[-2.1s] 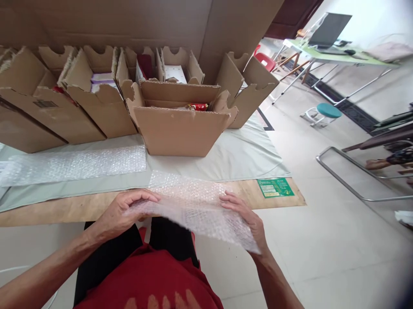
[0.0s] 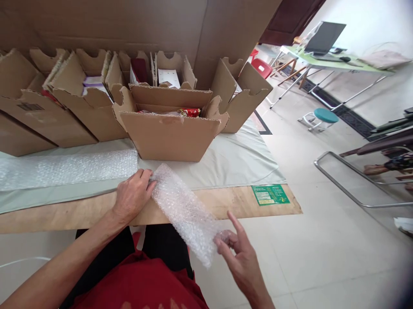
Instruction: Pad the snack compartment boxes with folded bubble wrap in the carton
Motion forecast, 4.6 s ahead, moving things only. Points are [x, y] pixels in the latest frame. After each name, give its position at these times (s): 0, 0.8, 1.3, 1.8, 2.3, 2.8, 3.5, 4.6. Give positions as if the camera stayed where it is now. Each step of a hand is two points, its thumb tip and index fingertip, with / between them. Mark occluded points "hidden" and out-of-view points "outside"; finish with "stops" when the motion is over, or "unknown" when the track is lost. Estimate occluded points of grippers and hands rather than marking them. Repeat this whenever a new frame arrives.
bubble wrap sheet: [186, 213] [174, 219] [167, 201] [172, 196] [174, 195] [172, 195] [173, 193] [171, 198]
left hand: [152, 181]/[150, 177] [161, 204]/[170, 204] [149, 240]/[161, 201] [157, 214]/[163, 205] [156, 224]/[162, 210] [158, 201]/[162, 193] [160, 197]/[160, 183] [154, 203]/[157, 195]
right hand: [218, 236]/[224, 211] [177, 274]/[171, 259] [186, 244]/[179, 211] [174, 235]/[176, 211] [179, 224]/[169, 213] [183, 201]/[182, 190] [183, 195]/[183, 182] [188, 213]/[189, 200]

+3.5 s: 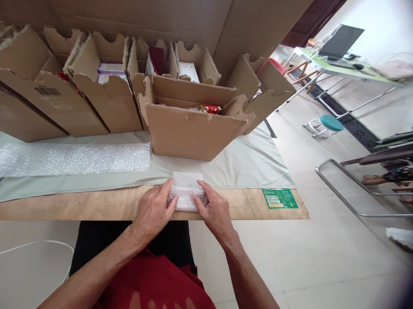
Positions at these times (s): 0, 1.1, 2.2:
bubble wrap sheet: [187, 191] [186, 197] [178, 219]
left hand: [173, 194]/[173, 180] [168, 200]/[171, 192] [174, 216]/[174, 191]
right hand: [196, 194]/[196, 181] [204, 213]/[208, 200] [193, 221]/[191, 199]

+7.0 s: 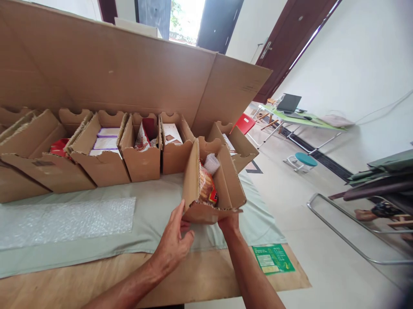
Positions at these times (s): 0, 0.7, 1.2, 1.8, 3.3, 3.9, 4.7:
long bubble wrap sheet: [65, 221] [65, 221] [65, 221] [65, 221] [65, 221] [65, 218] [112, 228]
cardboard box with red snack packets: [210, 185] [212, 177] [212, 157] [198, 143] stops
cardboard box with white and brown carton: [176, 143] [176, 143] [176, 143] [176, 143] [220, 194] [218, 188] [218, 188]
left hand: [191, 232]/[184, 202] [192, 219]/[188, 195] [204, 194]/[195, 172] [188, 220]/[191, 195] [185, 221]/[180, 188] [75, 233]/[83, 220] [107, 250]/[111, 237]
right hand: [229, 195]/[221, 187] [208, 208]/[215, 198] [215, 177]/[224, 168] [195, 165]/[196, 150] [239, 213]/[243, 204] [139, 222]/[133, 212] [168, 275]/[169, 252]

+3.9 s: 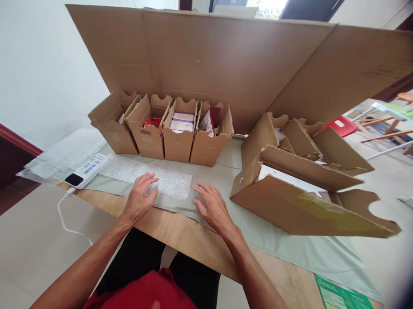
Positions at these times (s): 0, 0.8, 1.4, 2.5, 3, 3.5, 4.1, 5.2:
long bubble wrap sheet: [147, 176] [173, 195] [192, 226] [231, 273] [179, 221] [161, 199] [157, 197] [168, 199]
left hand: [154, 187]/[159, 181] [170, 208]/[173, 201] [186, 222]/[191, 216] [176, 199]/[179, 200] [155, 184]/[155, 185] [133, 172]/[128, 163] [150, 193]/[146, 177] [121, 196]/[123, 197]
right hand: [197, 198]/[192, 189] [220, 250]/[220, 233] [223, 266]/[221, 260] [277, 268]/[268, 276] [267, 238]/[259, 233] [231, 225]/[228, 218] [191, 204]/[196, 189] [220, 216]/[221, 210]

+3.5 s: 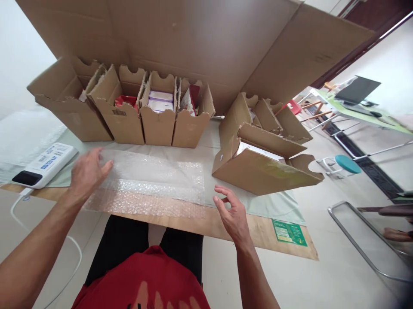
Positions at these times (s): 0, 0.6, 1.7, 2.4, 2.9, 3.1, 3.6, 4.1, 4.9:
long bubble wrap sheet: [148, 185] [144, 183] [157, 182] [157, 182] [174, 204] [188, 211] [187, 198] [185, 181] [187, 181]
left hand: [112, 160]/[104, 150] [135, 180]/[128, 165] [102, 188]/[104, 188] [114, 175]/[108, 171] [135, 156]/[138, 157] [180, 149]/[186, 146] [170, 203]/[180, 188] [172, 195]/[177, 180] [173, 194]/[176, 180]
right hand: [217, 196]/[215, 191] [179, 185]/[183, 171] [209, 190]/[209, 185] [202, 182]/[204, 178] [206, 231]/[211, 239] [191, 253]/[190, 260] [197, 226]/[188, 229] [192, 202]/[188, 194] [184, 215]/[184, 197]

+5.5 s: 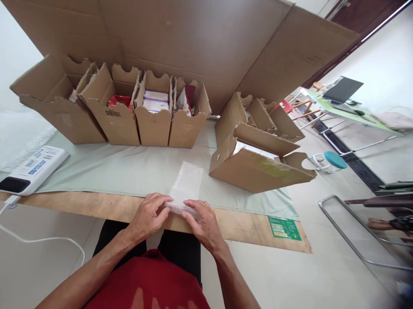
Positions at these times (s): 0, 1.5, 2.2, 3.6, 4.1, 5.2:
long bubble wrap sheet: [185, 189] [186, 197] [202, 233] hidden hidden [236, 193]
cardboard box with white and brown carton: [257, 161] [257, 161] [257, 161] [257, 161] [260, 170] [233, 171]
left hand: [167, 205]/[173, 201] [176, 201]/[172, 183] [192, 229]/[204, 199] [241, 166]/[262, 152] [228, 190]/[221, 162] [207, 176]/[204, 162]
right hand: [185, 210]/[182, 203] [193, 203]/[189, 198] [208, 230]/[203, 228] [332, 169]/[319, 171] [278, 196]/[282, 190] [227, 223]/[241, 206]

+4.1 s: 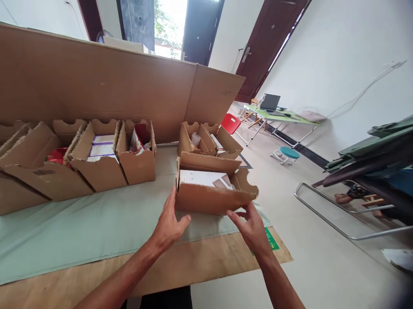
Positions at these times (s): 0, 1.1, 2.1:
cardboard box with white and brown carton: [212, 188] [188, 196] [180, 171]
left hand: [186, 217]/[176, 188] [161, 209]/[160, 192] [162, 201]/[164, 188]
right hand: [229, 211]/[235, 202] [189, 259]/[199, 233] [168, 234]/[171, 206]

